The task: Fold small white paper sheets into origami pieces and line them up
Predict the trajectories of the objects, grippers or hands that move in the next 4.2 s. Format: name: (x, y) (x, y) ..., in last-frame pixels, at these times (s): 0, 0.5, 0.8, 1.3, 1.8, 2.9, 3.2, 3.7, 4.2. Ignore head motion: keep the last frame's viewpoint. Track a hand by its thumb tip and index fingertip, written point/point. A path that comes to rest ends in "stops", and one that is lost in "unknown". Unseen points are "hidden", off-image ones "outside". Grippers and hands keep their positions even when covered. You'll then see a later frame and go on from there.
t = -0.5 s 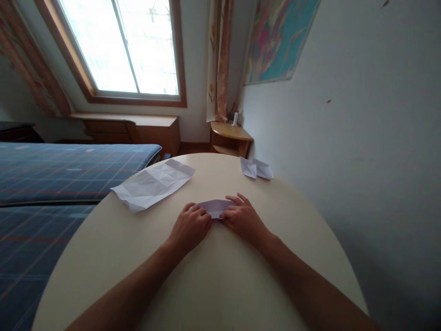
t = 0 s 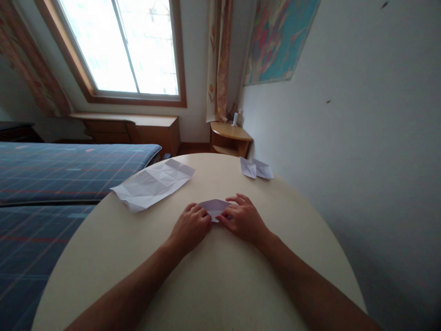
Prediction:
folded white origami boat: (216, 210) (219, 215) (220, 217) stops
left hand: (210, 221)/(209, 223) (215, 227)/(212, 228) (217, 229)/(214, 228) (210, 213)/(214, 205) (205, 216)/(213, 213) (204, 211)/(207, 209) (205, 213)/(208, 210) stops
right hand: (218, 217)/(222, 218) (226, 210)/(222, 205) (226, 211)/(225, 213) (224, 214)/(224, 216) (229, 213)/(224, 214) (225, 215)/(221, 208) (231, 215)/(221, 206) (228, 215)/(221, 212) (225, 216)/(221, 214)

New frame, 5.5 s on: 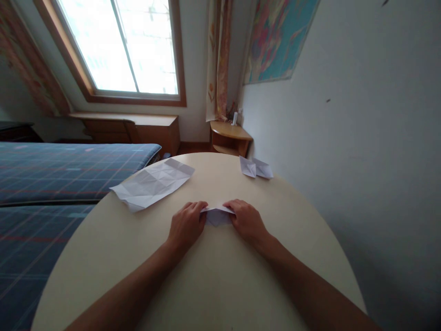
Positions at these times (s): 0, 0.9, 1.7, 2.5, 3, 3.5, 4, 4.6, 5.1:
folded white origami boat: (218, 215) (217, 212) (216, 205) (236, 169) (241, 163) stops
left hand: (203, 212)/(207, 208) (206, 216)/(212, 206) (200, 207)/(201, 200) (196, 213)/(196, 200) (195, 212)/(196, 199) (196, 211)/(197, 199) (192, 210)/(196, 199) (166, 196)/(162, 188) (160, 193)/(159, 199)
right hand: (232, 212)/(223, 208) (226, 212)/(223, 211) (234, 216)/(229, 209) (250, 178)/(250, 178) (247, 170)/(246, 171) (243, 171)/(242, 174) (238, 189)/(238, 182) (233, 209)/(229, 204) (233, 209)/(229, 204)

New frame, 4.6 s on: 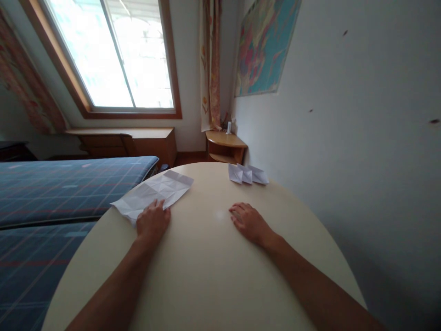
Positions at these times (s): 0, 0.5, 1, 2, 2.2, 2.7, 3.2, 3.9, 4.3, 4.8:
creased white paper sheet: (153, 194) (152, 194) (163, 189) (224, 224) (223, 225) (227, 231) (224, 233) (226, 232) (226, 233) (223, 230)
left hand: (167, 208)/(164, 200) (161, 206)/(161, 211) (174, 204)/(178, 198) (208, 226)/(205, 231) (205, 224)/(207, 218) (212, 231)/(212, 214) (211, 229)/(207, 211) stops
right hand: (233, 216)/(229, 212) (233, 216)/(229, 211) (234, 214)/(229, 209) (217, 233)/(216, 214) (216, 234)/(215, 216) (217, 232)/(211, 215) (227, 217)/(232, 203) (218, 226)/(217, 211) (235, 211)/(241, 199) (220, 225)/(223, 209)

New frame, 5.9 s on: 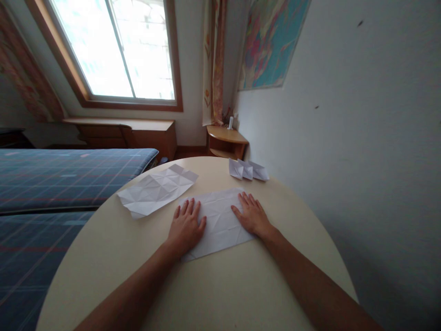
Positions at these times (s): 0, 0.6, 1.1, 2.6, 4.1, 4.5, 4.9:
creased white paper sheet: (218, 222) (229, 230) (223, 222) (213, 221) (215, 210) (221, 202) (220, 203)
left hand: (203, 217)/(199, 202) (212, 227)/(211, 208) (205, 219)/(201, 204) (205, 220)/(199, 201) (188, 195)/(188, 199) (198, 202)/(193, 198) (196, 213)/(205, 211)
right hand: (233, 206)/(240, 195) (221, 215)/(221, 202) (212, 222)/(213, 202) (214, 227)/(218, 205) (234, 207)/(232, 196) (241, 198)/(239, 194) (261, 187)/(257, 182)

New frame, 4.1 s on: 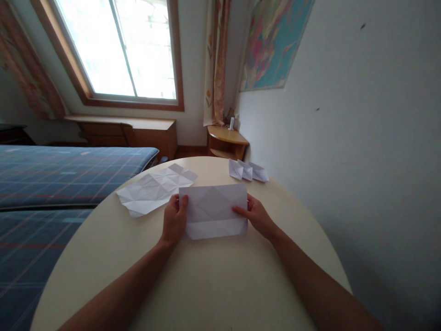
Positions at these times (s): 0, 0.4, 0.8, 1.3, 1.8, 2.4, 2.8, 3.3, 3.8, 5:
creased white paper sheet: (214, 211) (220, 203) (220, 204) (220, 220) (220, 217) (222, 217) (221, 227) (214, 224) (212, 219) (212, 220)
left hand: (187, 195)/(187, 199) (197, 202)/(192, 198) (194, 213)/(204, 211) (202, 240)/(219, 231) (211, 222)/(218, 208) (210, 232)/(215, 212) (208, 226)/(212, 215) (212, 222)/(214, 209) (207, 221)/(211, 214) (200, 215)/(204, 210)
right hand: (234, 208)/(232, 197) (240, 199)/(239, 195) (261, 189)/(257, 183) (225, 224)/(219, 207) (219, 226)/(216, 209) (232, 210)/(234, 201) (214, 231)/(212, 211) (223, 219)/(228, 203) (225, 221)/(220, 212) (215, 234)/(212, 212)

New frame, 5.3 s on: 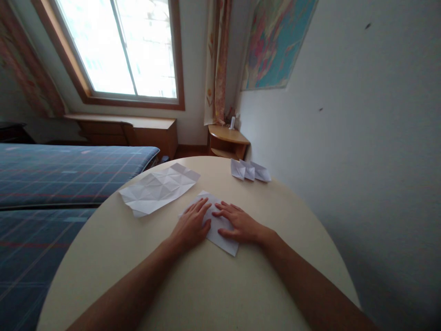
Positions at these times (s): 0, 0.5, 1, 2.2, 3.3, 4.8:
creased white paper sheet: (214, 220) (216, 224) (215, 221) (226, 231) (211, 208) (210, 204)
left hand: (207, 220)/(212, 205) (205, 216)/(208, 204) (213, 223)/(214, 207) (215, 230)/(221, 212) (204, 214)/(206, 204) (212, 219)/(214, 221)
right hand: (219, 233)/(213, 214) (215, 244)/(209, 217) (219, 231)/(217, 208) (219, 231)/(215, 210) (221, 243)/(215, 213) (230, 209)/(227, 207)

